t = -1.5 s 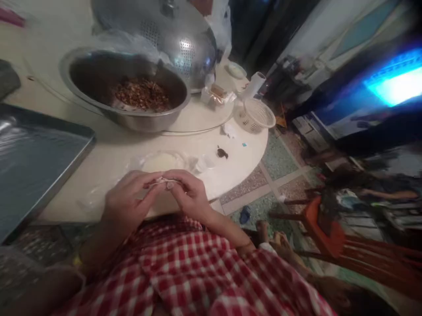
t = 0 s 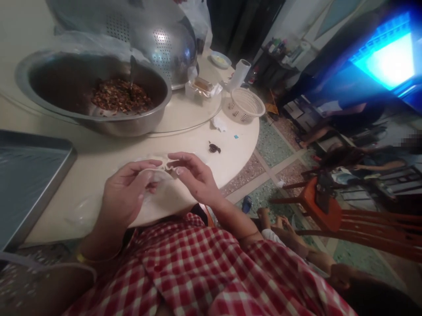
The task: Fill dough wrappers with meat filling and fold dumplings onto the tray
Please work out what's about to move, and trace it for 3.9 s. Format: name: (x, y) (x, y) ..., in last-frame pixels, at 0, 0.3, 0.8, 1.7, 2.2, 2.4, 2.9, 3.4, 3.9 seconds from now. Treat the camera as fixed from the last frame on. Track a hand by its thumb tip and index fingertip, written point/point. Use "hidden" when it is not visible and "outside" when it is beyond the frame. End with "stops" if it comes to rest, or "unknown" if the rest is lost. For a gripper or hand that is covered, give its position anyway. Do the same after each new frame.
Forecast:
folded dumpling: (158, 174) (160, 176) (161, 176) (158, 181) (160, 181) (161, 185) (163, 184) (161, 182) (160, 181)
left hand: (156, 171)/(154, 171) (162, 175)/(154, 171) (169, 176)/(159, 175) (167, 180)/(158, 177) (165, 184)/(156, 178) (165, 186)/(157, 183) (168, 186)/(164, 184) (166, 179)/(166, 169) (163, 179)/(167, 179)
right hand: (172, 171)/(166, 158) (172, 174)/(168, 171) (179, 169)/(174, 173) (164, 190)/(158, 182) (175, 180)/(166, 179) (176, 176)/(171, 178) (174, 180)/(171, 183) (177, 181)/(160, 181) (179, 180)/(175, 180)

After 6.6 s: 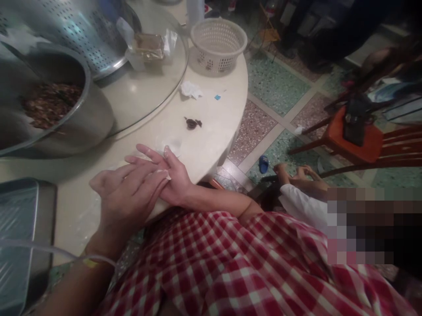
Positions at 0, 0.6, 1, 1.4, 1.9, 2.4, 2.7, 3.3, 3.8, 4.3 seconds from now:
left hand: (162, 181)/(168, 175) (172, 177)/(173, 177) (163, 175)/(168, 169) (166, 178)/(173, 168) (159, 176)/(164, 168) (157, 179)/(160, 177) (154, 179)/(156, 173) (148, 179)/(151, 171) (147, 183)/(142, 180) (144, 184)/(146, 192)
right hand: (163, 152)/(135, 148) (166, 152)/(142, 149) (170, 151)/(143, 145) (172, 146)/(147, 142) (177, 145)/(150, 141) (181, 142)/(155, 136) (182, 142)/(156, 134) (175, 146)/(148, 143) (169, 150)/(147, 145) (168, 154)/(146, 148)

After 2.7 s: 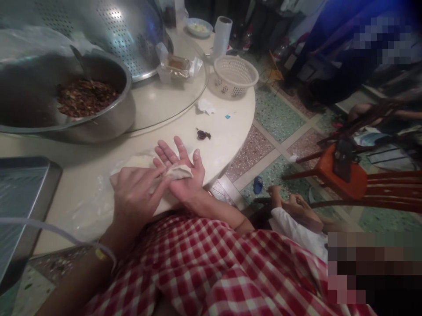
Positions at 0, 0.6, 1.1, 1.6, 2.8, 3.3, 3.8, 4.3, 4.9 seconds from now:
folded dumpling: (179, 172) (168, 177) (154, 182) (149, 187) (160, 186) (170, 185) (175, 183) (178, 184) (175, 182)
left hand: (165, 178)/(168, 172) (159, 176)/(163, 170) (157, 180)/(153, 176) (154, 180)/(155, 188) (157, 180)/(162, 176) (158, 183)/(164, 180) (162, 185)/(171, 181) (169, 190)/(175, 187) (165, 184)/(168, 174)
right hand: (194, 149)/(173, 138) (187, 151)/(165, 144) (182, 154)/(164, 146) (180, 158)/(162, 148) (171, 161)/(153, 153) (168, 162)/(152, 157) (168, 163)/(153, 158) (173, 161)/(158, 156) (181, 157)/(158, 152)

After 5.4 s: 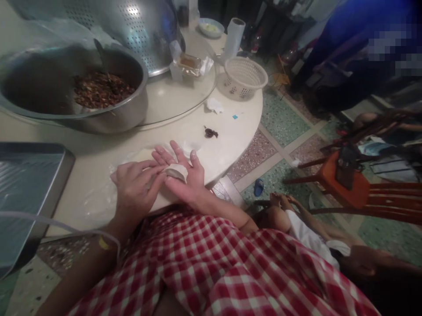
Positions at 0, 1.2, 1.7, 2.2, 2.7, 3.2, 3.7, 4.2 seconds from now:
folded dumpling: (175, 173) hidden outside outside outside (36, 156) (49, 154) (51, 152)
ridged metal tray: (26, 197) (26, 197) (26, 197) (26, 197) outside outside stops
left hand: (163, 173)/(163, 170) outside (40, 160)/(45, 163) outside outside (56, 156)/(44, 161) (50, 156)/(39, 169) (129, 159)/(136, 155)
right hand: (189, 152)/(170, 142) (139, 159)/(112, 160) (149, 152)/(133, 155) (147, 152)/(133, 155) (151, 158)/(139, 160) (159, 160)/(148, 163) (167, 158)/(155, 160) (170, 170)/(171, 165)

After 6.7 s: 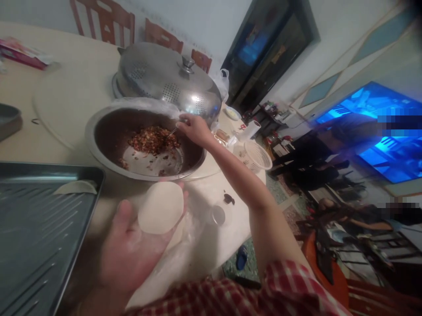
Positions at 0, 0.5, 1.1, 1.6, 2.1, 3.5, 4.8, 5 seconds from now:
metal spoon: (174, 131) (167, 131) (165, 139) (167, 138) (192, 160) (182, 195) (198, 216) (196, 220)
left hand: (124, 195)/(159, 181) (118, 203)/(158, 189) (126, 201)/(160, 181) (129, 200)/(165, 185) (123, 196)/(165, 187) (132, 193)/(167, 183) (167, 200)/(172, 189) (168, 201)/(171, 188)
right hand: (174, 124)/(174, 124) (172, 127)/(169, 129) (170, 130)/(166, 134) (178, 129)/(175, 131) (224, 135)/(218, 143) (212, 181)/(204, 184) (237, 241)/(221, 243) (230, 256)/(215, 251)

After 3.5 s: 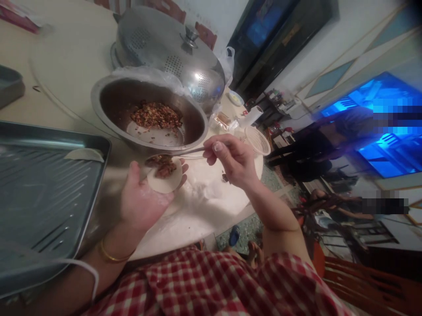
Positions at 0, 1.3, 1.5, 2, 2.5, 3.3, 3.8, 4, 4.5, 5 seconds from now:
round dough wrapper: (165, 175) (167, 175) (166, 175) (168, 175) (182, 164) (184, 185) (186, 185) (187, 186) (180, 176) (171, 175)
metal spoon: (185, 154) (199, 176) (197, 181) (193, 187) (207, 143) (235, 174) (237, 176) (225, 174) (223, 143) (208, 117)
left hand: (137, 159)/(169, 154) (170, 168)/(174, 159) (171, 168)/(173, 158) (177, 168)/(175, 159) (188, 157)/(189, 153) (189, 177)/(195, 173) (189, 177)/(198, 175) (191, 177)/(197, 175) (177, 165)/(190, 163) (167, 164)/(178, 159)
right hand: (213, 143)/(204, 148) (231, 199)/(218, 197) (225, 210)/(212, 204) (209, 217)/(201, 208) (218, 168)/(209, 162) (252, 170)/(238, 169) (248, 171)/(236, 172) (234, 162)/(231, 168) (236, 137)/(234, 140) (226, 125)/(215, 126)

